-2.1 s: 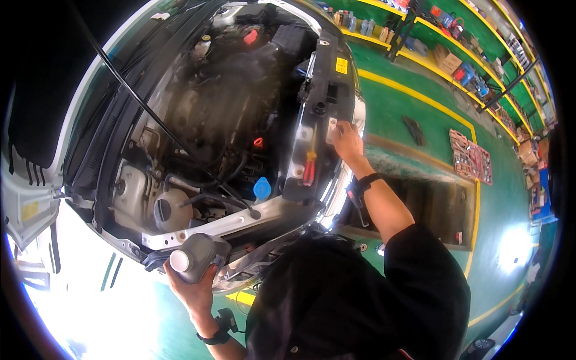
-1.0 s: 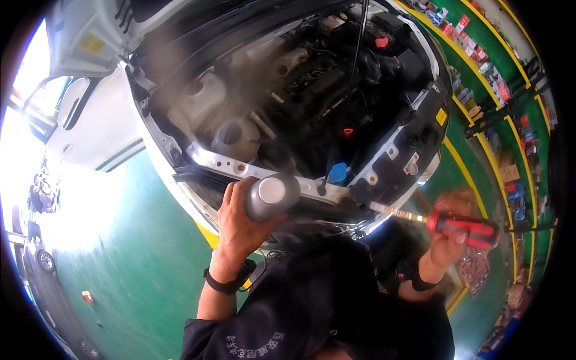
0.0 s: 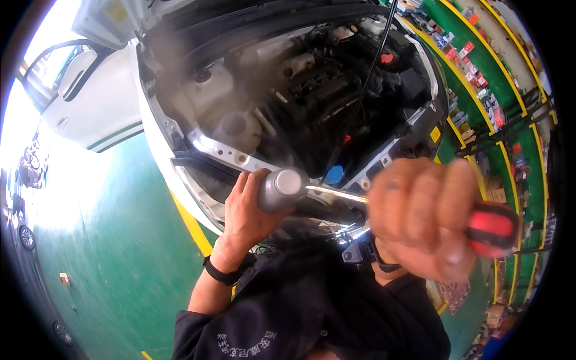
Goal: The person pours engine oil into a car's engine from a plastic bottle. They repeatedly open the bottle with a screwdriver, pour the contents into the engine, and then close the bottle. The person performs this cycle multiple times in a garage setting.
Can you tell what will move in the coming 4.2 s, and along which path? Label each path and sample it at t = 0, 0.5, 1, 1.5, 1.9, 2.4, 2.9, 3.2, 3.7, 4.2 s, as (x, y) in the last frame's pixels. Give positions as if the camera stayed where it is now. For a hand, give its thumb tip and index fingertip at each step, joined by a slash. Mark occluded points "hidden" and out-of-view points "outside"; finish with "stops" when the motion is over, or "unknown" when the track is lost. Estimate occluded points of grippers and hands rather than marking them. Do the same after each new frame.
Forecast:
grey plastic oil bottle: (280, 190) (267, 182) (271, 186) (280, 189) (272, 185) (265, 178) (256, 175) (267, 176) (258, 170) (254, 164)
red-handled screwdriver: (428, 214) (359, 217) (352, 225) (356, 235) (344, 241) (324, 241) (312, 239) (320, 238) (312, 228) (306, 222)
round white foil seal: (288, 182) (271, 171) (275, 178) (286, 181) (277, 177) (269, 169) (258, 165) (271, 165) (262, 158) (259, 149)
left hand: (287, 206)/(267, 173) (279, 199)/(255, 168) (283, 201)/(258, 171) (291, 203)/(266, 174) (282, 198)/(257, 170) (279, 192)/(248, 165) (269, 187)/(240, 163) (280, 190)/(249, 163) (270, 183)/(240, 157) (268, 179)/(238, 155)
right hand: (405, 237)/(418, 215) (357, 253)/(371, 231) (334, 261)/(354, 243) (345, 272)/(360, 253) (329, 259)/(341, 249) (303, 257)/(315, 252) (293, 255)/(305, 251) (299, 255)/(312, 251) (292, 247)/(308, 241) (286, 239)/(303, 233)

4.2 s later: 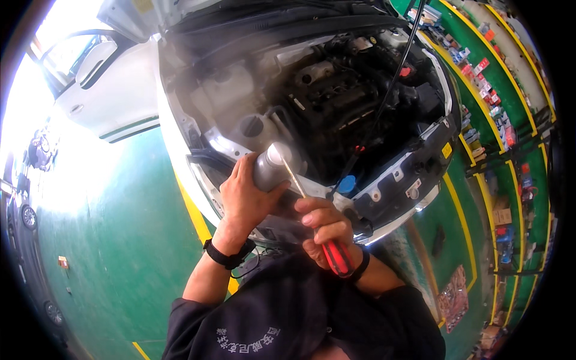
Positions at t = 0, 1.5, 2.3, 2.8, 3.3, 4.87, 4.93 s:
grey plastic oil bottle: (274, 166) (259, 172) (272, 177) (271, 181) (274, 179) (369, 179) (384, 180)
red-handled screwdriver: (321, 227) (380, 200) (387, 200) stops
round white foil seal: (279, 152) (246, 160) (283, 162) (280, 166) (320, 162) hidden hidden
left hand: (285, 182)/(258, 156) (271, 187)/(241, 157) (284, 187)/(261, 159) (286, 188)/(263, 162) (286, 192)/(259, 165) (369, 217)/(343, 159) (363, 226)/(346, 167)
right hand: (299, 243)/(316, 238) (383, 207)/(380, 197) (286, 175)/(296, 152) (281, 171)/(285, 162) (327, 154)/(321, 154) (325, 221)/(403, 160) (342, 214)/(423, 157)

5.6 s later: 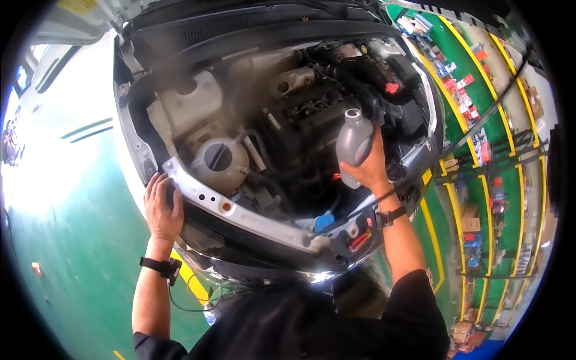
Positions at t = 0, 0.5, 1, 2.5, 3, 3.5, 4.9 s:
grey plastic oil bottle: (355, 147) (329, 138) (324, 139) (326, 142) (327, 142) hidden (333, 140)
left hand: (175, 192)/(169, 180) (167, 199)/(170, 189) stops
right hand: (344, 162)/(377, 121) (325, 154)/(342, 115) (324, 157)/(335, 118) (329, 160)/(334, 122) (330, 160)/(335, 122) unknown

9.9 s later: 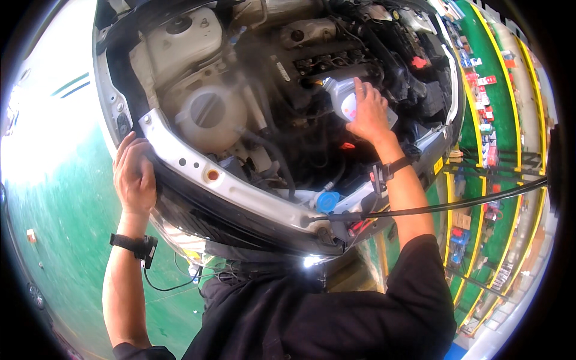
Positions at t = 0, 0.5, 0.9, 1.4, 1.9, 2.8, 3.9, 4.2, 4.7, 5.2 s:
grey plastic oil bottle: (351, 101) (348, 101) (345, 101) hidden hidden (347, 96) (351, 86) (351, 83) stops

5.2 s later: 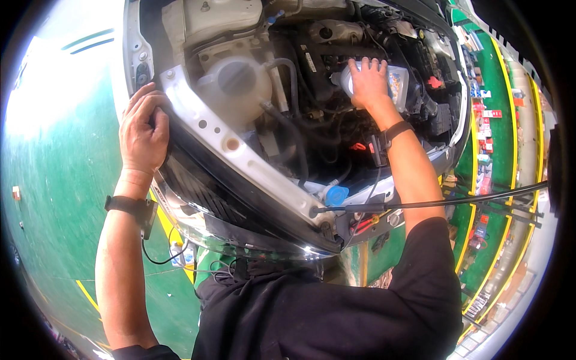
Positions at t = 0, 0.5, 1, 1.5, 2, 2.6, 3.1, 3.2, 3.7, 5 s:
grey plastic oil bottle: (372, 83) (370, 90) (360, 105) (377, 99) (460, 207) (335, 272) (240, 251) (227, 257) (201, 246) (150, 306)
grey bottle cap: (394, 218) (394, 218) (394, 218) (394, 218) (394, 218) (394, 218) hidden hidden hidden (197, 346)
left hand: (156, 111)/(164, 100) (157, 110)/(163, 101) (157, 110)/(163, 101) (159, 107)/(164, 98) (160, 95)/(162, 89) (288, 268)/(302, 248) (192, 273)/(212, 246) (184, 277)/(204, 256) (173, 278)/(179, 249) (138, 328)/(123, 289)
right hand: (361, 92)/(354, 59) (363, 98)/(361, 63) (356, 116)/(375, 78) (367, 107)/(395, 84) (456, 223)/(471, 198) (311, 323)/(369, 258) (383, 199)/(392, 189) (381, 194)/(387, 186) (411, 223)/(421, 199) (203, 293)/(202, 269)

